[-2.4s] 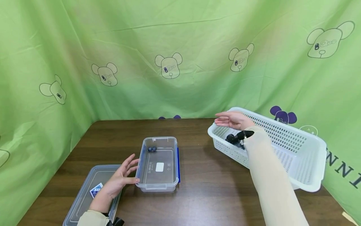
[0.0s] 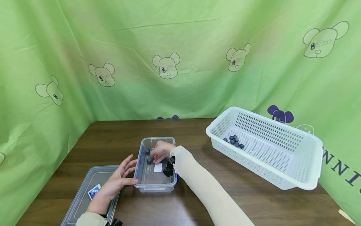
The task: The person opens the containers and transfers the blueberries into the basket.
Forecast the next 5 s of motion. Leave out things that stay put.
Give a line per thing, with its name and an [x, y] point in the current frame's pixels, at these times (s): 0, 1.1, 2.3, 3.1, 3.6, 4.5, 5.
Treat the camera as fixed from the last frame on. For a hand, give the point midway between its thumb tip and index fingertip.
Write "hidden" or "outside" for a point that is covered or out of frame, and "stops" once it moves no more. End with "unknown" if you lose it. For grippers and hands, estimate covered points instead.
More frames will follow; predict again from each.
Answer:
blueberry: [149, 161] [143, 182] [174, 133] [227, 122] [240, 136] hidden hidden
right hand: [161, 157] [152, 181] [183, 133] [238, 121] [250, 135] [243, 129] [215, 119]

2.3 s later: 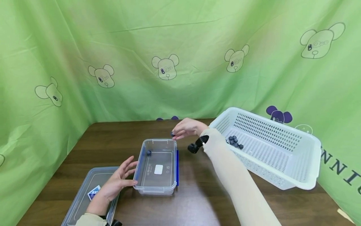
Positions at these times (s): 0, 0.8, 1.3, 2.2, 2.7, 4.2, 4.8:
blueberry: [173, 134] [226, 122] [240, 136] hidden hidden [241, 143] [241, 143]
right hand: [183, 133] [237, 121] [249, 135] [242, 130] [214, 119] [160, 151] [155, 156]

